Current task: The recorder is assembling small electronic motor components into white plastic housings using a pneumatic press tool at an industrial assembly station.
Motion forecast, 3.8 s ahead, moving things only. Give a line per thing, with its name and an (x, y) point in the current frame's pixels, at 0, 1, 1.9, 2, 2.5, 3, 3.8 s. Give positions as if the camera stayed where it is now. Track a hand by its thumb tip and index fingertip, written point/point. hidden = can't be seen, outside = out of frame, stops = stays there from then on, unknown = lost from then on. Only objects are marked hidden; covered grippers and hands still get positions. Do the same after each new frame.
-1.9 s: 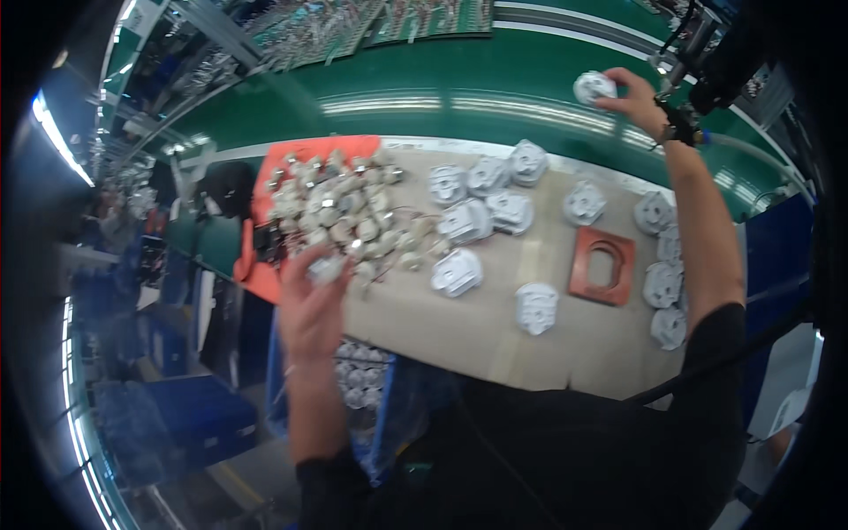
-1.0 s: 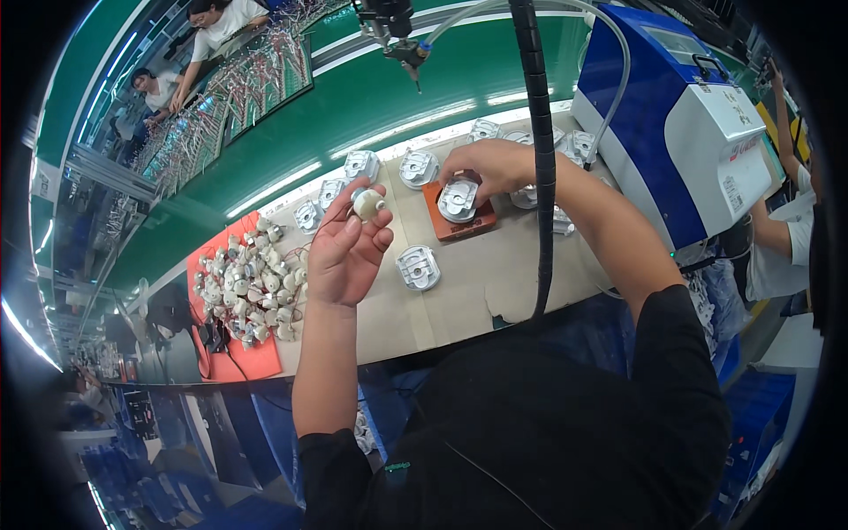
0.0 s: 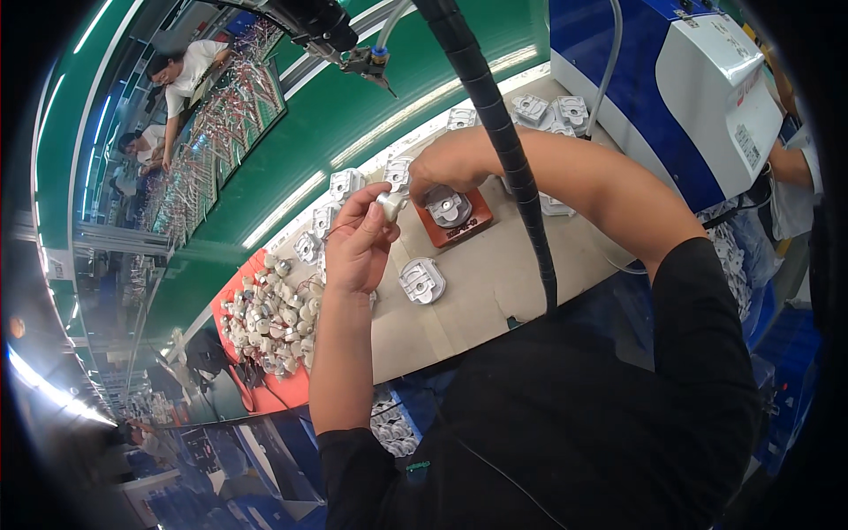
small wired motor: (392, 203) (432, 199) (441, 199) (440, 199) (442, 201) (452, 195) (450, 196)
hanging pneumatic press tool: (318, 24) (318, 24) (318, 24) (318, 24) (318, 24) (362, 50) (412, 124)
left hand: (374, 207)/(382, 187) (431, 205)/(432, 186) (443, 207)/(438, 189) (439, 206)/(439, 184) (448, 207)/(442, 190) stops
right hand: (451, 185)/(425, 203) (480, 173)/(453, 149) (474, 136)/(455, 109) (463, 123)/(447, 101) (318, 48)/outside outside (332, 70)/(353, 38)

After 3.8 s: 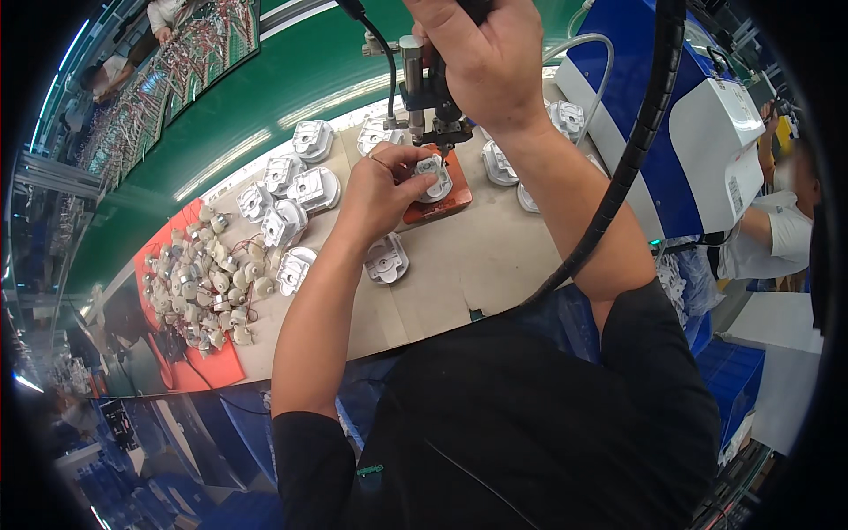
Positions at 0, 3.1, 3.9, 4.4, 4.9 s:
hanging pneumatic press tool: (435, 77) hidden (406, 1) stops
white plastic housing: hidden (321, 69) (321, 69) (319, 48) (401, 43)
left hand: (432, 181)/(428, 158) (311, 445)/(316, 447) (286, 480)/(289, 485) (214, 243)/(202, 231) (213, 224)/(211, 214)
right hand: outside (526, 64)/(504, 34) (375, 61)/(392, 25) (348, 57)/(368, 28) (414, 65)/(429, 41)

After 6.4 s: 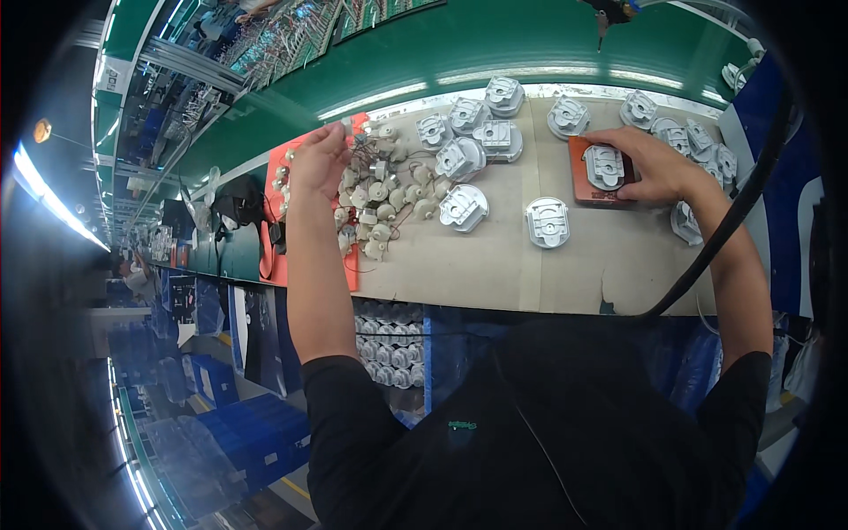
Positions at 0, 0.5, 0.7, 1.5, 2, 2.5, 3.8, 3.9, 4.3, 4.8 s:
hanging pneumatic press tool: (611, 9) (611, 9) (611, 9) (611, 9) (611, 9) (611, 9) (611, 9) (611, 9) (611, 9) outside
small wired motor: (342, 129) (243, 151) (242, 151) (304, 133) (271, 132) (285, 124) (606, 159) stops
left hand: (329, 119)/(332, 115) (251, 148)/(245, 149) (242, 154)/(239, 154) (301, 138)/(299, 134) (266, 144)/(269, 135) (287, 140)/(279, 118) (596, 167)/(610, 150) (596, 167)/(611, 151) (600, 169)/(614, 152) (602, 173)/(615, 156)
right hand: (627, 195)/(594, 136) (645, 184)/(623, 121) (682, 167)/(671, 124) (367, 131)/(378, 123) (390, 125)/(394, 126) (387, 137)/(395, 114) (727, 291)/(737, 259) (737, 254)/(741, 227) (704, 55)/(715, 14) unknown

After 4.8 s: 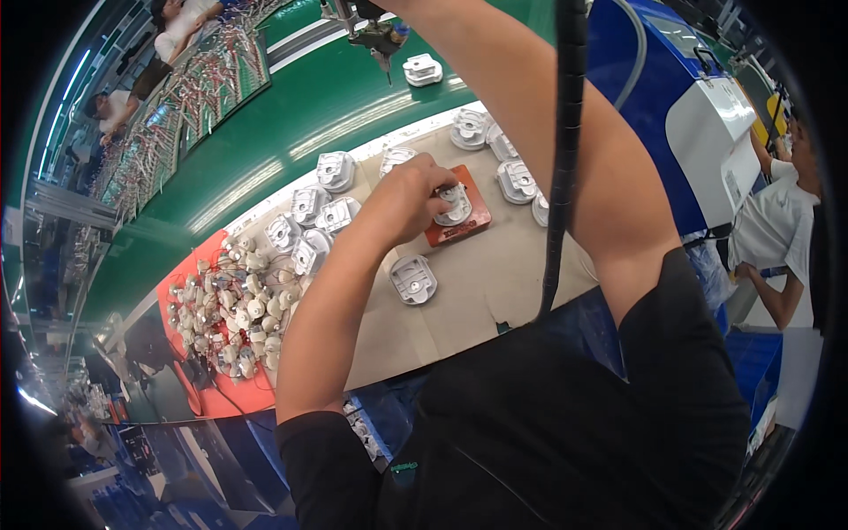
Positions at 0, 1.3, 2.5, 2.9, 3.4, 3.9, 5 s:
hanging pneumatic press tool: (368, 16) (453, 114) (433, 109) (429, 99) hidden hidden outside
white plastic housing: (453, 204) (453, 204) (453, 204) (453, 204) (370, 243) (333, 477) (343, 477)
small wired motor: (447, 195) (444, 195) (447, 192) (447, 192) (363, 227) (330, 482) (342, 478)
white plastic housing: (421, 70) (421, 70) (421, 70) (421, 70) (421, 70) (421, 70) (261, 141)
left hand: (442, 209)/(449, 186) (440, 210)/(446, 185) (442, 222)/(430, 188) (446, 216)/(435, 189) (378, 269)/(337, 230) (336, 479)/(338, 483) (341, 468)/(343, 474)
right hand: outside (413, 54)/(440, 30) (369, 58)/(389, 22) (364, 46)/(384, 11) unknown

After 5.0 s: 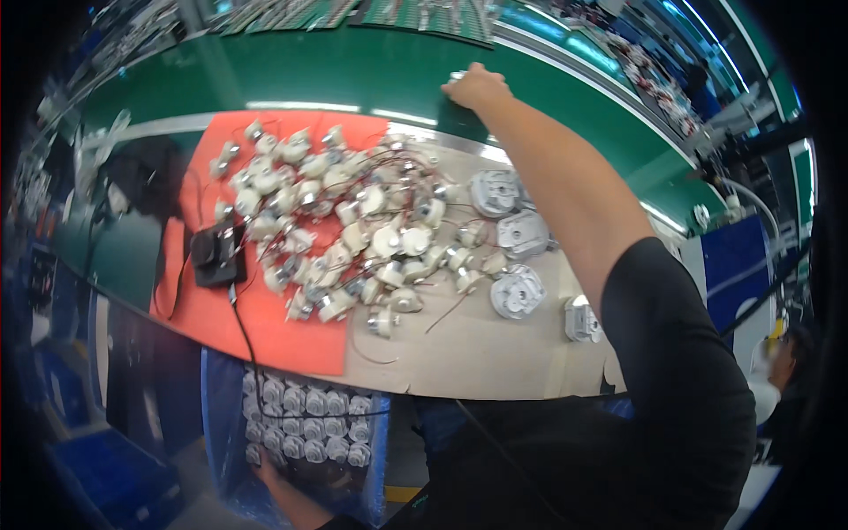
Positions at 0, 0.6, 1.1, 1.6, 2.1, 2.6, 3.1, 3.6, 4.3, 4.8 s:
white plastic housing: (457, 79) (638, 230) (604, 256) (612, 260) (629, 270) stops
small wired motor: hidden hidden hidden hidden (450, 263) (431, 306) (426, 296) (618, 239) (619, 263) (617, 259)
left hand: (259, 443)/(253, 448) (233, 426)/(223, 428) (485, 324)/(470, 275) (438, 262)/(430, 251) (457, 246)/(429, 247) (431, 317)/(436, 298) (423, 308)/(433, 273) (624, 235)/(619, 226) (611, 263)/(624, 266) (618, 267)/(621, 246)
right hand: (444, 89)/(477, 74) (648, 252)/(665, 209) (620, 277)/(606, 238) (626, 287)/(613, 240) (645, 288)/(655, 242) (680, 402)/(696, 365) (698, 408)/(706, 377) (712, 374)/(726, 355) (709, 339)/(723, 322) (767, 213)/(791, 207)

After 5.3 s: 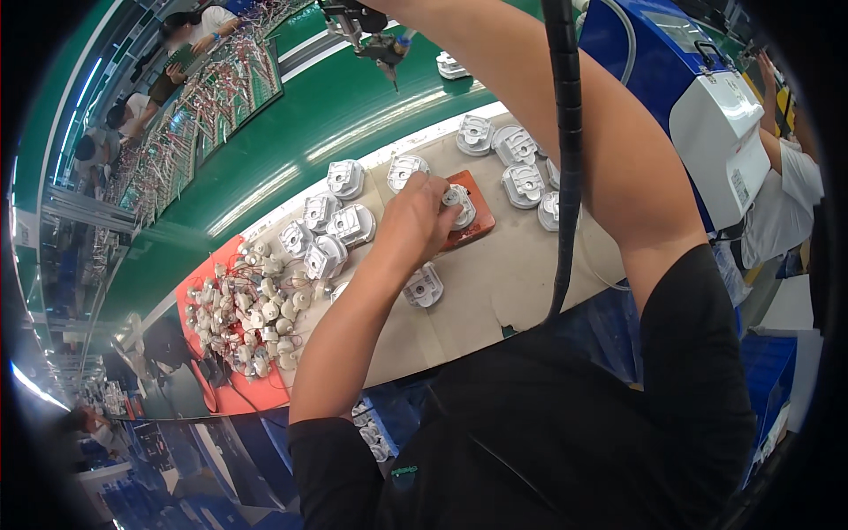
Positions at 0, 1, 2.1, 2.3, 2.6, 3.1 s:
hanging pneumatic press tool: (360, 20) (448, 128) (406, 138) (409, 141) (409, 143) outside
left hand: (454, 208)/(443, 190) (456, 211)/(445, 190) (453, 226)/(441, 191) (454, 226)/(439, 192) (455, 223)/(436, 189) (457, 205)/(447, 188)
right hand: outside (411, 63)/(436, 30) (369, 68)/(385, 18) (370, 71)/(387, 31) (366, 75)/(384, 35) outside

